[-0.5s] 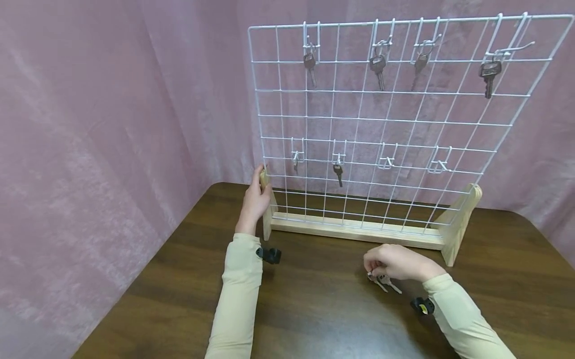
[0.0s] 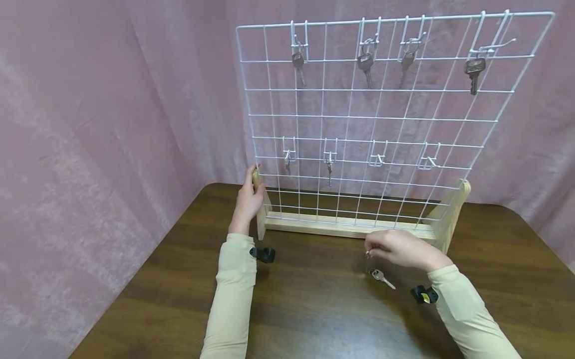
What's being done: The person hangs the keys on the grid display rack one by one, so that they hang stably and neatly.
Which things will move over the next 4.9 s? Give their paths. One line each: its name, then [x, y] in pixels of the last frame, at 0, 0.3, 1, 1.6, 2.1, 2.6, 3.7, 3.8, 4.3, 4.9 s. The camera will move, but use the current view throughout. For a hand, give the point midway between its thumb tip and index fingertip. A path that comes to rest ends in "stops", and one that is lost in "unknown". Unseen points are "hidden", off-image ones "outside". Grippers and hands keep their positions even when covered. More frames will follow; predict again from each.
silver key with ring: [368, 263] [374, 246] [394, 189] [384, 175] [380, 169] stops
right hand: [366, 252] [372, 236] [392, 178] [383, 160] [385, 155] [391, 168] [375, 225] [374, 233] [368, 257] [367, 273]

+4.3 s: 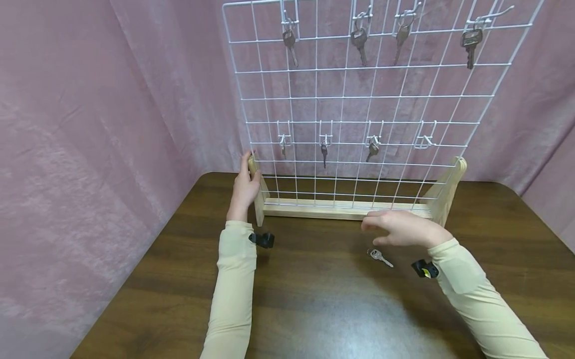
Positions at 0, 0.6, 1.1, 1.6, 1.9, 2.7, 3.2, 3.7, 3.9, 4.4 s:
silver key with ring: [380, 257] [380, 257] [381, 256] [384, 255] [385, 244] [415, 186] [431, 160] [435, 155] [434, 154] [423, 153]
right hand: [365, 236] [365, 252] [371, 255] [377, 246] [384, 234] [413, 172] [430, 147] [434, 141] stops

